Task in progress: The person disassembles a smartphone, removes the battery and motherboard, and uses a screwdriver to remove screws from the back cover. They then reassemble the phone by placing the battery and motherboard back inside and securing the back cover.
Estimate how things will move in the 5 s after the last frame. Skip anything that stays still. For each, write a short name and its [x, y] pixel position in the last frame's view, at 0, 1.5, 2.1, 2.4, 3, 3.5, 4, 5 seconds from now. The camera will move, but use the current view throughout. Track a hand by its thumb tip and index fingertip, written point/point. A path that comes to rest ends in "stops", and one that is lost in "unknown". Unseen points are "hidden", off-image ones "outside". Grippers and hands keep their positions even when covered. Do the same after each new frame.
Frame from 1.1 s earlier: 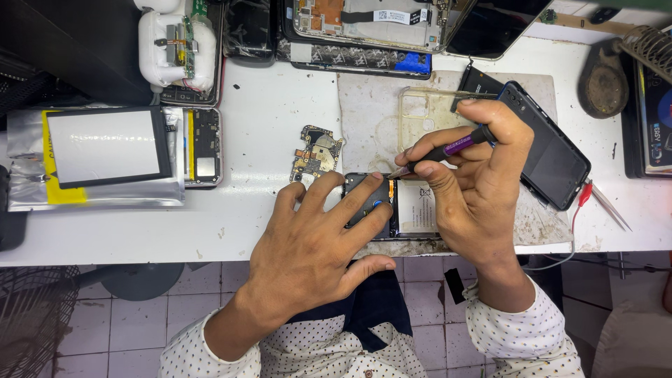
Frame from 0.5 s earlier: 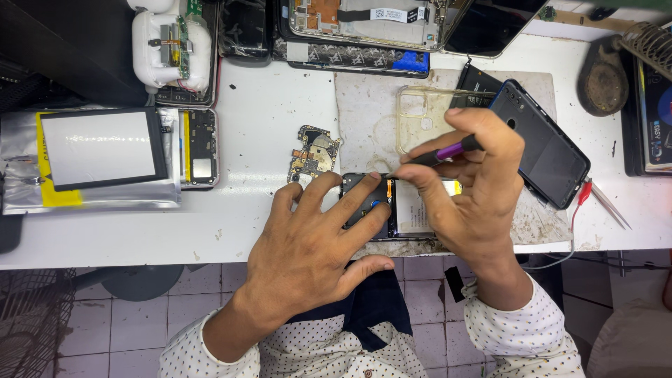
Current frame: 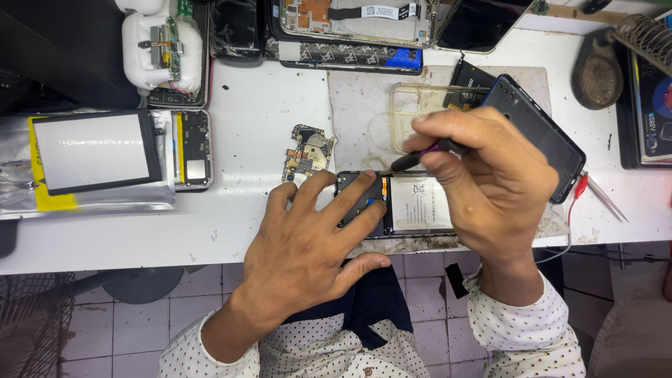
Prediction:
purple and black precision screwdriver: [425, 153] [495, 212] [535, 210] [497, 219] [480, 218] [460, 228] [445, 231] [469, 270]
opened smartphone with exposed battery: [404, 204] [415, 208] [436, 223] [423, 228] [422, 231] [407, 229] [399, 231] [431, 222]
left hand: [388, 267]/[377, 210] [413, 258]/[379, 173] [412, 256]/[395, 197] [416, 252]/[400, 199] [405, 232]/[403, 215] [396, 230]/[401, 217] [387, 232]/[401, 216] [405, 225]/[404, 204]
right hand: [416, 158]/[425, 116] [481, 208]/[488, 197] [495, 222]/[510, 200] [451, 211]/[471, 198] [422, 222]/[451, 209] [412, 219]/[440, 218] [405, 216]/[424, 219] [441, 247]/[454, 238]

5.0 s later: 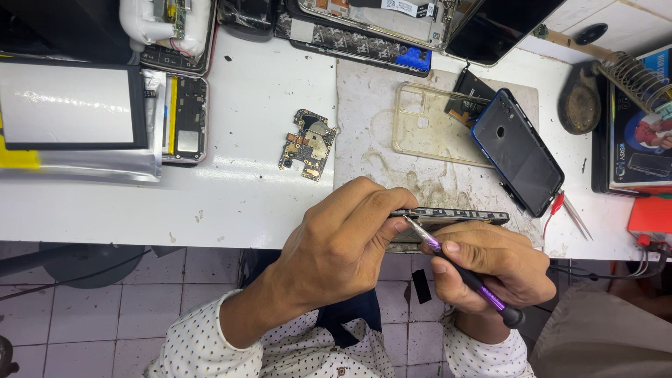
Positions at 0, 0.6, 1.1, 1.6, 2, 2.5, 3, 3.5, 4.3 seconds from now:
purple and black precision screwdriver: [464, 273] [468, 276] [471, 276] [470, 278] [488, 281] [511, 277] [550, 273] [650, 211] [571, 193]
opened smartphone with exposed battery: [433, 223] [436, 226] [435, 228] [436, 230] [441, 232] [442, 232] [443, 230] [411, 207] [418, 197]
blue-edged black phone back cover: [518, 152] [518, 152] [518, 152] [518, 152] [518, 152] [518, 152] [518, 152] [533, 159] [542, 136]
left hand: [407, 223]/[410, 201] [408, 227]/[411, 204] [407, 226]/[409, 207] [411, 230]/[407, 211] [415, 234]/[411, 211] [412, 232]/[414, 210] [413, 221]/[410, 204] [393, 188]/[389, 167] [396, 201]/[393, 175]
right hand: [438, 249]/[452, 240] [440, 249]/[449, 243] [447, 252]/[456, 244] [449, 246]/[458, 246] [462, 247]/[476, 246] [487, 249]/[498, 247] [530, 243]/[541, 244] [626, 207]/[661, 198] [571, 194]/[613, 192]

